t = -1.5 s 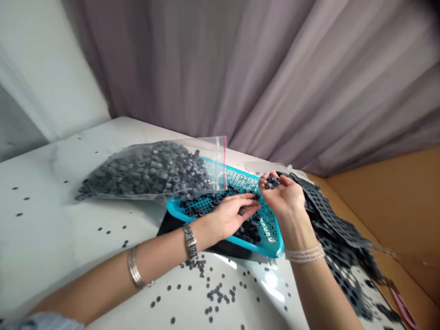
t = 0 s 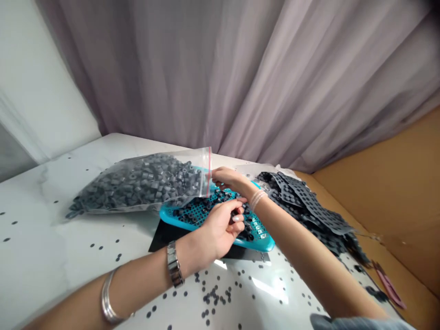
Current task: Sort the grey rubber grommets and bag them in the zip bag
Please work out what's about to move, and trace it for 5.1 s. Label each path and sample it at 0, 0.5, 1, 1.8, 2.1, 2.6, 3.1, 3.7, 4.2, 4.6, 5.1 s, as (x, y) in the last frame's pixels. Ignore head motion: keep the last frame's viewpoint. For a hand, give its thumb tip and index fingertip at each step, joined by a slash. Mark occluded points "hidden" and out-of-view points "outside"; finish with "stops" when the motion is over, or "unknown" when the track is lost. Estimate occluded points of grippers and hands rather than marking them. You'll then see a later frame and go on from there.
clear zip bag of grey grommets: (146, 182) (121, 153) (126, 145) (145, 147) (112, 137) (78, 150) (69, 149) (53, 157) stops
small handful of grey grommets: (233, 216) (176, 200) (97, 221) (70, 227) (36, 235) (17, 243) (52, 189) (91, 192) (195, 191) (213, 196) (216, 200)
left hand: (244, 203)/(244, 200) (182, 181)/(174, 191) (108, 193)/(91, 215) (80, 203)/(74, 203) (47, 211)/(34, 213) (10, 223)/(11, 226) (38, 171)/(58, 169) (88, 173)/(99, 170) (191, 172)/(206, 166) (212, 177)/(224, 174) (226, 186)/(231, 178)
right hand: (207, 177)/(211, 178) (155, 104)/(155, 101) (135, 77)/(136, 72) (104, 30)/(107, 19) outside (6, 53)/(21, 62) outside (22, 105)/(28, 113) (218, 189)/(214, 181) (226, 199)/(220, 191) (233, 203)/(230, 195)

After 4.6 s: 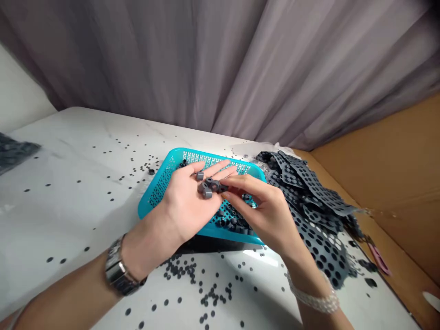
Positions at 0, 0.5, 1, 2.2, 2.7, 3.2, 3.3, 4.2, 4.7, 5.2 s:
small handful of grey grommets: (208, 186) (213, 192) (214, 198) (212, 195) (212, 195) (212, 197) (211, 197) (211, 198) (214, 199) (215, 202)
grey rubber grommet: hidden (227, 189) (236, 189) (243, 190) (257, 191) (262, 192) (261, 192) (257, 192) (261, 206) hidden
left hand: (206, 163)/(221, 158) (224, 175)/(230, 163) (232, 184)/(237, 168) (227, 178)/(234, 171) (219, 177)/(232, 174) (217, 178)/(233, 178) (216, 179)/(231, 177) (216, 179)/(229, 178) (218, 178)/(234, 177) (221, 177)/(239, 179)
right hand: (226, 193)/(217, 183) (235, 196)/(230, 187) (248, 188)/(245, 184) (244, 195)/(244, 188) (262, 189)/(253, 189) (260, 181)/(252, 189) (261, 180)/(251, 190) (257, 183)/(259, 201) (252, 189)/(247, 185) (229, 203)/(227, 199)

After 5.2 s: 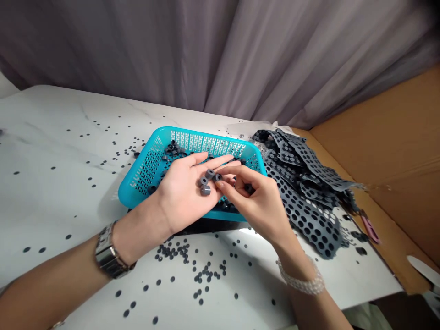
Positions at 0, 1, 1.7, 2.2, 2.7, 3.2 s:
grey rubber grommet: hidden (212, 178) (225, 173) (242, 166) hidden hidden
right hand: (220, 182)/(218, 178) (264, 157)/(260, 173) (230, 175)/(228, 173) (250, 162)/(256, 182) (249, 162)/(246, 184) (206, 199)/(202, 193)

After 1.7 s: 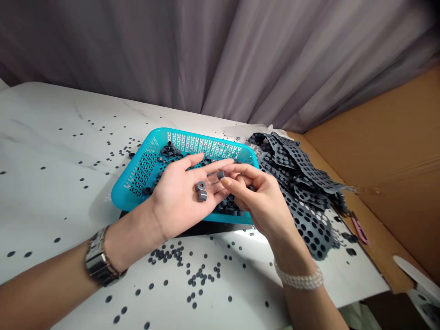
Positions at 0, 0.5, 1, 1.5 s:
grey rubber grommet: (221, 175) (237, 168) hidden hidden
right hand: (225, 177)/(223, 175) (245, 164)/(251, 184) (244, 165)/(241, 186) (201, 201)/(197, 195)

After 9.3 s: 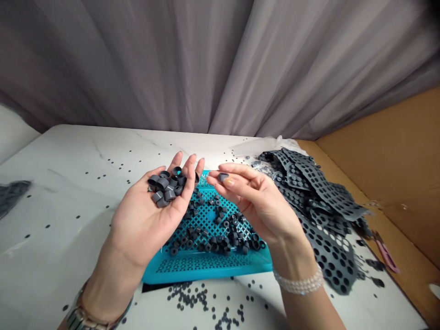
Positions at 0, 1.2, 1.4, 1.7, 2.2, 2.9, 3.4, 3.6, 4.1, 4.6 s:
large handful of grey grommets: (168, 185) (172, 188) (172, 188) (165, 187) (161, 187) (189, 198) (186, 198) (185, 199) (179, 193) (178, 193)
grey rubber grommet: (223, 177) hidden hidden (212, 181) (223, 190) hidden hidden hidden hidden hidden
left hand: (165, 173)/(176, 154) (169, 170)/(181, 152) (168, 169)/(178, 151) (161, 167)/(171, 147) (160, 170)/(168, 150) (189, 178)/(204, 164) (187, 183)/(202, 166) (186, 181)/(204, 165) (181, 178)/(199, 161) (178, 179)/(194, 168)
right hand: (225, 180)/(223, 168) (210, 179)/(214, 188) (209, 180)/(211, 187) (211, 181)/(212, 184) (228, 186)/(224, 176) (213, 188)/(206, 187) (234, 173)/(239, 184) (238, 171)/(244, 184) (224, 184)/(220, 178) (200, 199)/(194, 183)

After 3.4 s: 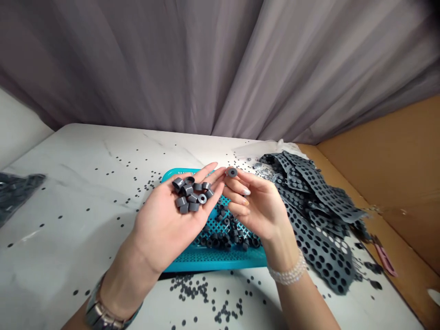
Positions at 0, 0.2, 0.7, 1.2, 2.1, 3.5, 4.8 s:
large handful of grey grommets: (191, 193) (191, 194) (185, 188) (184, 189) (190, 192) (190, 196) (209, 209)
left hand: (193, 179)/(207, 165) (193, 177)/(209, 163) (187, 175)/(204, 159) (185, 175)/(198, 166) (195, 177)/(216, 167) (195, 177)/(215, 169) (208, 192)/(227, 178)
right hand: (236, 171)/(242, 181) (240, 169)/(246, 181) (227, 181)/(224, 175) (206, 193)/(200, 179) (232, 172)/(227, 168) (232, 179)/(230, 175) (236, 214)/(230, 199)

